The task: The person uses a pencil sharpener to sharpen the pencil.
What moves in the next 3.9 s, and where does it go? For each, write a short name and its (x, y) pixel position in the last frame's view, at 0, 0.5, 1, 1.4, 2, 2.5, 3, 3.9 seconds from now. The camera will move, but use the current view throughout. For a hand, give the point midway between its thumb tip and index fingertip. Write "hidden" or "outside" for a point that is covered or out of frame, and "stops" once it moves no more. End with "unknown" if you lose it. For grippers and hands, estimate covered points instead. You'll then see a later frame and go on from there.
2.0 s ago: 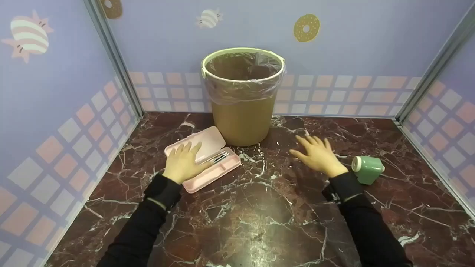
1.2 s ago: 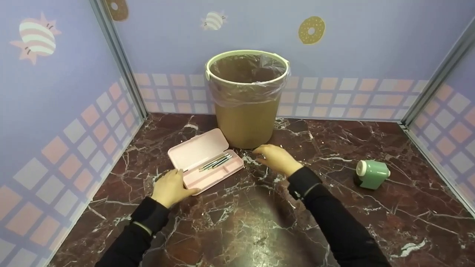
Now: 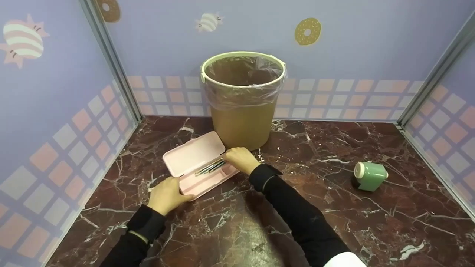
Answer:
teal pencil: (215, 166) (215, 166) (215, 166) (215, 166) (213, 167) (212, 167) (213, 166) (242, 158)
right hand: (226, 159) (225, 158) (223, 157) (222, 159) (222, 159) (221, 160) (223, 158) (245, 159)

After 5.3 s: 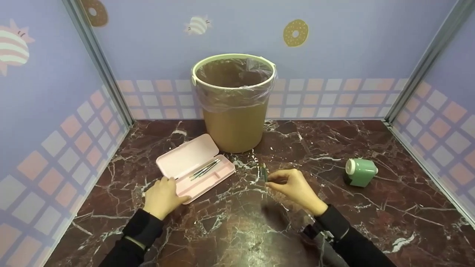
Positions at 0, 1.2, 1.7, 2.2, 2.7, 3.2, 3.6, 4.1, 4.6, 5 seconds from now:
teal pencil: (265, 174) (264, 177) (264, 178) (264, 177) (266, 181) (264, 183) (264, 182) (261, 184) stops
left hand: (180, 190) (260, 177) (261, 176) (259, 176) (252, 180) (254, 183) (254, 182) (247, 181) stops

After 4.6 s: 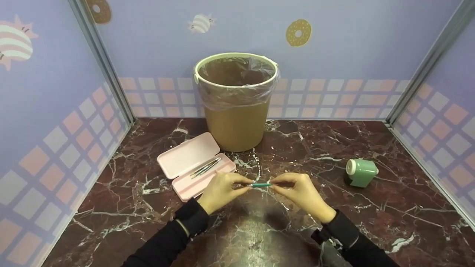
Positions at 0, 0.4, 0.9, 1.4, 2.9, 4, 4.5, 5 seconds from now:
teal pencil: (261, 185) (260, 185) (254, 187) (251, 188) (248, 188) (252, 193) (251, 196) (250, 198)
green hand-crank pencil sharpener: (362, 172) (362, 172) (362, 172) (361, 171) (334, 174) (278, 197) (273, 200) (270, 201)
left hand: (249, 183) (248, 183) (241, 184) (238, 185) (235, 186) (240, 191) (239, 194) (238, 196)
right hand: (268, 184) (271, 184) (310, 169) (352, 165) (335, 171) (279, 193) (272, 195) (270, 196)

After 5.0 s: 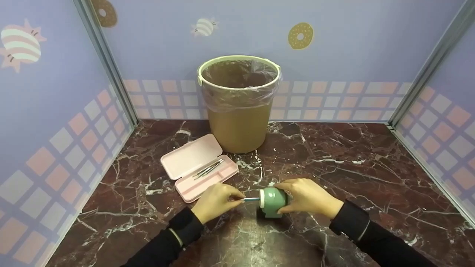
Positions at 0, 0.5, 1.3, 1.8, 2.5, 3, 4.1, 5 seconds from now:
left hand: (241, 197) (241, 197) (245, 197) (248, 197) (249, 197) (251, 197) (262, 198) (266, 200)

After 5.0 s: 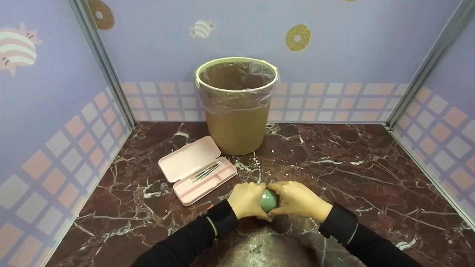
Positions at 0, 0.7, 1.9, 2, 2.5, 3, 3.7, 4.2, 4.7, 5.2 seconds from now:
right hand: (266, 199) (282, 191) (283, 184) (283, 184) (281, 183) (279, 193) (281, 204) (280, 205) (281, 211) (283, 216)

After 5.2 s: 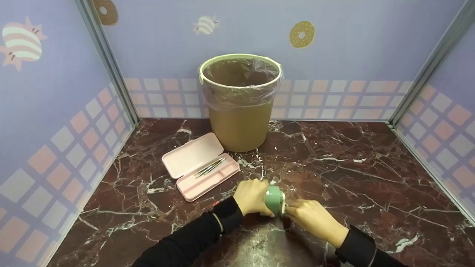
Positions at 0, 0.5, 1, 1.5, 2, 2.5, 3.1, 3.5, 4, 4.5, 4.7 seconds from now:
right hand: (285, 212) (286, 211) (287, 206) (287, 197) (287, 188) (287, 184) (287, 181) (289, 180) (289, 184) (285, 190) (285, 191)

